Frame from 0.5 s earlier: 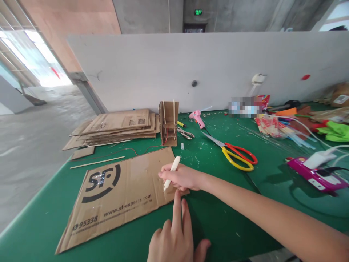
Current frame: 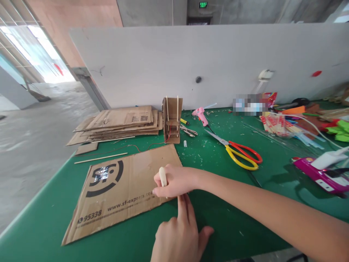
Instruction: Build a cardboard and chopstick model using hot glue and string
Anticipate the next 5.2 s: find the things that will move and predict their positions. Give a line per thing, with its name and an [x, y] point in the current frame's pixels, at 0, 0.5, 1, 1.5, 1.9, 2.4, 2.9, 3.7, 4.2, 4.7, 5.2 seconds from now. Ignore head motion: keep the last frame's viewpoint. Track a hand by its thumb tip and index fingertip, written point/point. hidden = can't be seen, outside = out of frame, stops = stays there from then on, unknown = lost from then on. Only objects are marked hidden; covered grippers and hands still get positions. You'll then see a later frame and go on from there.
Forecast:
white marker pen: [164, 180] [158, 182] [157, 180] [156, 177] [156, 171] [189, 139] [191, 177] [198, 177] [200, 184] [209, 182] [208, 184]
SF-printed cardboard sheet: [127, 188] [127, 188] [127, 188] [127, 188] [127, 188] [127, 188] [127, 188] [137, 197] [135, 194] stops
small cardboard template piece: hidden hidden [177, 190] [177, 190] [177, 190] [177, 190] [176, 181] [186, 174] [188, 178] [189, 176] [192, 178]
left hand: [201, 225]/[186, 195] [201, 219]/[186, 191] [198, 214]/[186, 190] [200, 211]/[185, 188] [199, 210]/[185, 187] [192, 206]/[184, 187] [157, 173]/[158, 166] [151, 182]/[150, 170] [181, 178]/[185, 175] [189, 185]/[186, 171] [189, 185]/[189, 183]
right hand: [156, 195]/[167, 192] [157, 196]/[168, 192] [156, 198]/[166, 191] [156, 193]/[165, 186] [155, 183]/[163, 180] [171, 134]/[171, 144] [185, 190]/[172, 175] [190, 180]/[187, 167] [189, 184]/[187, 173] [196, 184]/[188, 174] [197, 183]/[189, 175]

